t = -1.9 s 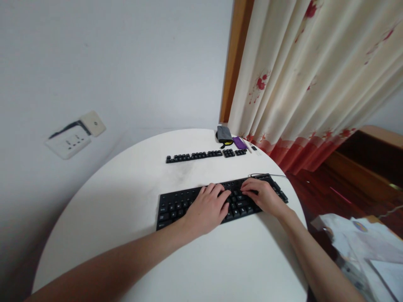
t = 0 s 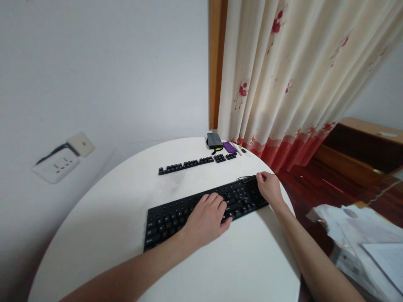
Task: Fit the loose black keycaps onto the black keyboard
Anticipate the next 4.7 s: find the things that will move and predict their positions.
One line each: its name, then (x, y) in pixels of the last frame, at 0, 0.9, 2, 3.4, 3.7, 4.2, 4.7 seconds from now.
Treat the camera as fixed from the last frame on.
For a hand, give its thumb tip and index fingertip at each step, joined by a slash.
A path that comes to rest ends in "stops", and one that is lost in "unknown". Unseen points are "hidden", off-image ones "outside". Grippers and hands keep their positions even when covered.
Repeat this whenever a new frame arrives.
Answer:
black keycap: hidden (229, 162) (215, 176) (230, 195) (230, 195) (237, 193) (233, 197)
left hand: (230, 217)/(226, 208) (228, 212)/(228, 198) (227, 213)/(226, 199) (227, 212)/(228, 199) (231, 215)/(232, 197) stops
right hand: (258, 174)/(256, 179) (230, 164)/(226, 161) (221, 175)/(214, 174) (234, 196)/(229, 196) (232, 197)/(230, 200) (239, 193)/(237, 192) (235, 196)/(232, 196)

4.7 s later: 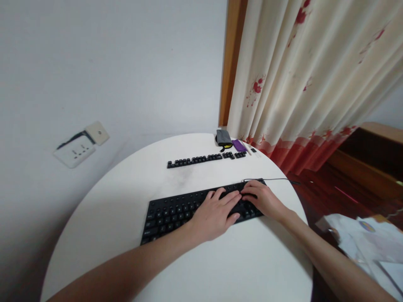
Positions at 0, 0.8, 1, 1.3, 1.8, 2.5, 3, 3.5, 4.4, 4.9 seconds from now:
black keycap: hidden hidden hidden hidden hidden (234, 157) (234, 158) (246, 175) (252, 193) hidden
black keycap: hidden hidden hidden hidden hidden (240, 156) (239, 159) (248, 167) (256, 189) hidden
left hand: (239, 215)/(242, 197) (242, 216)/(244, 197) (242, 216)/(244, 197) (242, 218)/(243, 198) (241, 216)/(241, 196) (233, 159)/(233, 156) (235, 160)/(235, 160) (245, 174)/(245, 174) (251, 194)/(252, 196) (257, 202)/(253, 198)
right hand: (244, 195)/(240, 196) (246, 201)/(239, 193) (246, 201)/(239, 193) (250, 197)/(244, 188) (268, 185)/(263, 185) (243, 158)/(240, 154) (241, 159)/(239, 160) (250, 167)/(248, 167) (258, 190)/(255, 191) (258, 193)/(255, 195)

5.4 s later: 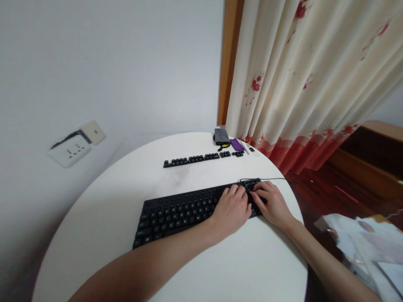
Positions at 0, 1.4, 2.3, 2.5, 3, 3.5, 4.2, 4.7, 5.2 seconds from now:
black keycap: hidden (234, 161) (222, 177) (222, 177) (236, 180) (257, 189) hidden hidden hidden
black keycap: hidden (237, 162) (226, 176) (225, 177) (251, 173) (262, 186) (260, 188) hidden hidden
left hand: (252, 205)/(248, 199) (246, 199)/(248, 194) (221, 179)/(224, 180) (222, 179)/(224, 180) (235, 182)/(238, 179) (256, 189)/(260, 189) (258, 191)/(256, 193) (266, 202)/(260, 194) (168, 180)/(170, 175)
right hand: (253, 194)/(253, 200) (236, 164)/(234, 161) (231, 178)/(223, 177) (229, 178)/(225, 178) (254, 174)/(250, 173) (264, 188)/(261, 188) (265, 190)/(260, 193) (265, 193)/(260, 195) (268, 195)/(261, 191)

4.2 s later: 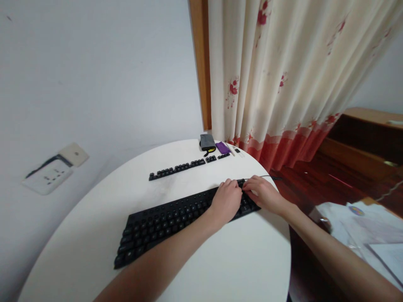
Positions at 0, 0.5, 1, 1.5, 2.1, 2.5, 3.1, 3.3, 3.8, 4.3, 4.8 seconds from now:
black keycap: hidden hidden (151, 181) (151, 181) (151, 181) (151, 181) (151, 183) (150, 185) (149, 192) (146, 212) (148, 225)
black keycap: hidden hidden (154, 180) (154, 180) (154, 180) (154, 180) (153, 182) (152, 186) (154, 195) (161, 216) (162, 217)
left hand: (241, 193)/(240, 196) (249, 204)/(243, 196) (149, 196)/(153, 189) (129, 232)/(137, 215) (137, 181)/(144, 183) (142, 185)/(146, 182) (148, 187)/(151, 181) (148, 187)/(152, 186) (149, 195)/(152, 192) (143, 217)/(149, 212) (143, 230)/(149, 224)
right hand: (247, 192)/(243, 195) (247, 194)/(244, 197) (248, 196)/(243, 193) (224, 212)/(222, 200) (229, 198)/(227, 192) (189, 164)/(185, 160) (155, 183)/(155, 183) (152, 187)/(154, 188) (154, 196)/(152, 195) (163, 219)/(158, 220) (164, 218)/(159, 219)

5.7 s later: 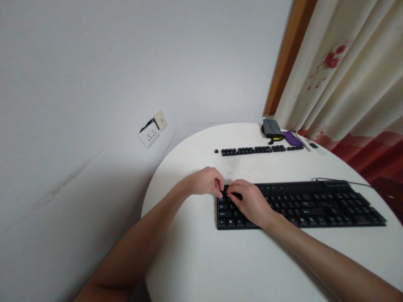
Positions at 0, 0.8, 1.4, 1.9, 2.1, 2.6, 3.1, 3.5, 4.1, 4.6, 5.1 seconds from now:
left hand: (222, 199)/(222, 194) (223, 196)/(226, 187) (223, 196)/(225, 189) (222, 196)/(224, 189) (222, 195)/(224, 189) (223, 195)/(224, 189) (227, 191)/(225, 189) (223, 194)/(224, 189) (222, 160)/(225, 154) (227, 159)/(229, 152) (227, 166)/(231, 160)
right hand: (229, 195)/(225, 197) (230, 198)/(225, 200) (230, 197)/(224, 199) (230, 197)/(225, 199) (230, 198)/(226, 199) (230, 198)/(227, 200) (237, 190)/(226, 186) (235, 197)/(225, 199) (235, 194)/(226, 193) stops

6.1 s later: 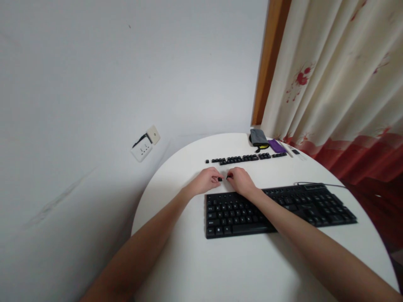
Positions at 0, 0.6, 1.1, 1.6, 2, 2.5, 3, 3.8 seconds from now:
black keycap: (220, 179) (222, 195) (223, 199) (222, 201) hidden hidden hidden hidden
black keycap: (228, 178) (229, 185) (229, 187) (229, 187) (225, 199) stops
left hand: (221, 183)/(224, 180) (220, 199)/(223, 196) (220, 204)/(223, 201) (220, 205)/(223, 203) (222, 202)/(220, 200) stops
right hand: (229, 178)/(228, 179) (231, 187)/(228, 186) (231, 189)/(227, 188) (231, 188)/(227, 187) (229, 201)/(225, 201) (230, 201)/(226, 204) (228, 203)/(228, 208) (229, 203)/(230, 209)

